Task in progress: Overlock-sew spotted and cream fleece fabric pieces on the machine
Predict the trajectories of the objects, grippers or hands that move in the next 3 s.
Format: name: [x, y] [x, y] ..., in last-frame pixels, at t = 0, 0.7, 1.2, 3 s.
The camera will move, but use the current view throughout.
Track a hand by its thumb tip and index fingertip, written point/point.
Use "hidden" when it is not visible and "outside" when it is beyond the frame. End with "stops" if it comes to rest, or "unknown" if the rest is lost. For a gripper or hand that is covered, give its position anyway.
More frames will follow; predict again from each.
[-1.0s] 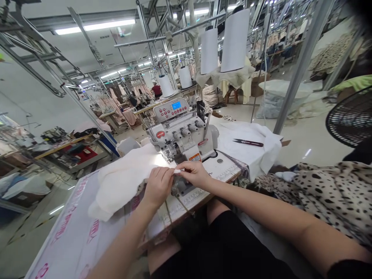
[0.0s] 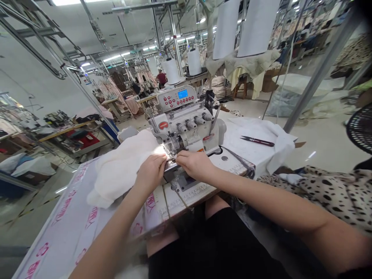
cream fleece hood with spotted layer: [125, 165] [112, 170] hidden outside
left hand: [167, 162]/[169, 159] [137, 147]/[138, 149] unknown
right hand: [179, 163]/[178, 164] [197, 178]/[195, 180] [197, 182]/[196, 181] outside

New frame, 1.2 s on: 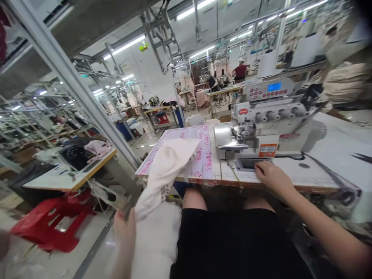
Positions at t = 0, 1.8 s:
right hand: [256, 167]/[254, 168] [205, 232]/[202, 228]

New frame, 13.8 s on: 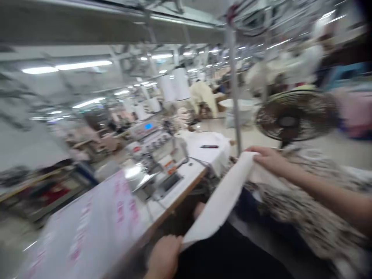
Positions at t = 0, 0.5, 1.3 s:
plain cream fleece panel: [224, 198] [201, 254] [154, 238]
right hand: [252, 159]/[241, 157] [190, 232]/[187, 234] [162, 207]/[162, 207]

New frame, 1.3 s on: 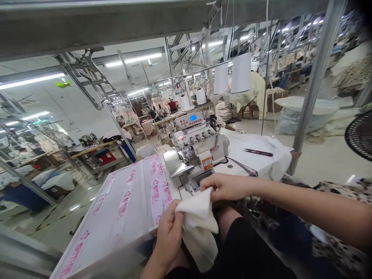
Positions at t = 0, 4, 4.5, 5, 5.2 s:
plain cream fleece panel: [199, 225] hidden hidden [186, 189] [186, 189]
spotted fleece panel with white-trimmed ears: hidden outside outside [317, 203] [257, 235]
right hand: [209, 199]/[209, 199] outside outside [330, 220]/[299, 202] [271, 271]/[255, 243]

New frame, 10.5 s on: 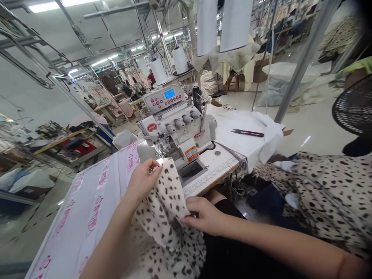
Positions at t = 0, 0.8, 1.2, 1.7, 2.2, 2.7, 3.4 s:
plain cream fleece panel: [160, 165] [143, 172] [144, 176] [143, 172] [145, 168] [140, 203] [131, 275]
spotted fleece panel with white-trimmed ears: [169, 225] [170, 216] [171, 214] [171, 209] [171, 207] [167, 203] [162, 201]
left hand: [161, 167]/[158, 170] [160, 165]/[165, 164] [169, 174]/[169, 159] [170, 169]/[168, 157] [161, 167]/[164, 165] [153, 152]/[152, 152] [148, 190]/[150, 191]
right hand: [182, 219]/[190, 221] [181, 219]/[188, 219] [180, 215]/[191, 214] [183, 204]/[189, 205] [188, 212]/[202, 211] [179, 186]/[190, 189] [180, 206]/[179, 198]

